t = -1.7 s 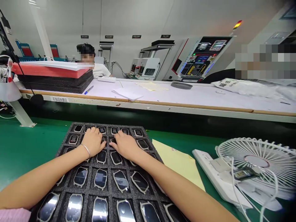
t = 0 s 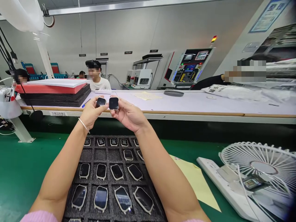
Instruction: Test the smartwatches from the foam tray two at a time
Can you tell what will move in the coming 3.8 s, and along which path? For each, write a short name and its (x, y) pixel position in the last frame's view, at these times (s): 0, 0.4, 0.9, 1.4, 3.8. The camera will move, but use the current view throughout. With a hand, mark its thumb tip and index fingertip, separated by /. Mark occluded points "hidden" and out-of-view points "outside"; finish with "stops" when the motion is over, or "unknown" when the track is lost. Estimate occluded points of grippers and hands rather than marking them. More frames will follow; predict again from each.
silver smartwatch body: (101, 102) (102, 102) (100, 100) (98, 164) (84, 134)
silver smartwatch body: (114, 103) (116, 103) (113, 101) (108, 157) hidden
left hand: (111, 105)/(106, 98) (109, 104)/(106, 95) (107, 103)/(104, 94) (104, 167)/(105, 157) (93, 138)/(88, 127)
right hand: (116, 99)/(111, 96) (118, 99)/(114, 94) (115, 101)/(114, 94) (115, 150)/(108, 145) unknown

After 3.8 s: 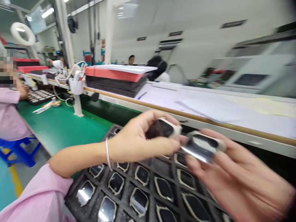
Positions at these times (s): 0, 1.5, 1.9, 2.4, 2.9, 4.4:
silver smartwatch body: (163, 130) (175, 106) (178, 106) (177, 105) (168, 167) (150, 172)
silver smartwatch body: hidden (204, 113) (206, 113) (203, 112) (194, 180) (172, 185)
left hand: (182, 142)/(177, 124) (187, 111)/(187, 99) (189, 113)/(187, 99) (191, 111)/(187, 99) (180, 161)/(170, 154) (163, 187)/(156, 165)

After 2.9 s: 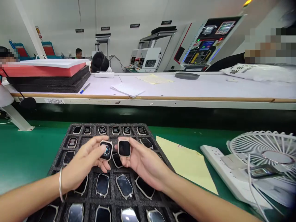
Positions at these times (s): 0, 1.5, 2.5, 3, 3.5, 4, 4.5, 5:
silver smartwatch body: (105, 150) (101, 159) (99, 156) (100, 141) (100, 149) stops
silver smartwatch body: (124, 148) (115, 160) (115, 159) (117, 139) (112, 150) stops
left hand: (108, 142)/(108, 137) (110, 166)/(106, 149) (107, 160)/(104, 150) (110, 144)/(105, 135) (107, 152)/(105, 143) stops
right hand: (126, 135)/(118, 138) (118, 156)/(111, 152) (119, 158)/(112, 150) (121, 141)/(115, 132) (117, 150)/(111, 141) stops

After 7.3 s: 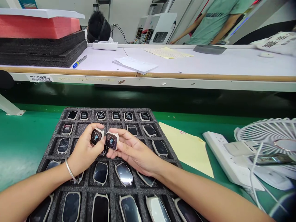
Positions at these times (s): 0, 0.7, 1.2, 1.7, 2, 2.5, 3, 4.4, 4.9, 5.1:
silver smartwatch body: (96, 136) (97, 136) (102, 133) (104, 136) (105, 137) (104, 138) (106, 140) (105, 138) (120, 173) (114, 161)
silver smartwatch body: (111, 141) (112, 141) (120, 134) (120, 135) (120, 136) (119, 136) (120, 136) (119, 136) (117, 132) (130, 149)
left hand: (105, 138)/(103, 128) (105, 139)/(103, 129) (100, 129)/(102, 121) (106, 136)/(106, 128) (106, 137)/(106, 129) (109, 138)/(106, 130) (105, 133)/(107, 131) (109, 138)/(107, 130) (123, 191)/(127, 145) unknown
right hand: (117, 143)/(110, 132) (117, 144)/(109, 132) (120, 134)/(117, 125) (119, 139)/(116, 127) (118, 137)/(115, 128) (117, 140)/(115, 129) (120, 133)/(116, 129) (118, 137)/(115, 129) (118, 139)/(115, 122) (130, 165)/(126, 137)

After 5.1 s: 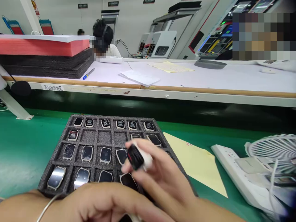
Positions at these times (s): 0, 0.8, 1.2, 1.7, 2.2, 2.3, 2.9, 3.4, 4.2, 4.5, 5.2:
silver smartwatch body: (122, 168) (107, 140) (107, 139) (109, 134) (109, 134) (109, 133) (111, 134) (110, 131) (109, 126) (109, 127) (112, 130)
silver smartwatch body: (137, 157) (126, 141) (122, 140) (124, 135) (123, 136) (124, 136) (126, 135) (125, 131) (123, 126) (123, 127) (127, 127)
right hand: (137, 174)/(133, 146) (126, 147)/(123, 132) (123, 148)/(120, 133) (123, 141)/(121, 129) (123, 142)/(120, 129) (123, 142)/(121, 129) (127, 145)/(123, 128) unknown

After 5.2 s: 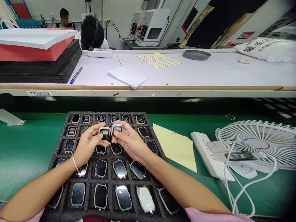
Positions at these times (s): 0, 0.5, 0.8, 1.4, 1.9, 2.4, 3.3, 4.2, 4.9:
silver smartwatch body: (104, 133) (104, 132) (102, 127) (96, 28) outside outside hidden hidden hidden
silver smartwatch body: (117, 129) (116, 130) (116, 126) (127, 23) outside hidden hidden hidden hidden
left hand: (105, 134)/(105, 124) (104, 136)/(104, 123) (101, 129)/(103, 115) (106, 45)/outside (115, 11)/outside unknown
right hand: (113, 132)/(115, 124) (112, 136)/(114, 123) (121, 118)/(113, 116) (132, 21)/outside (139, 1)/outside unknown

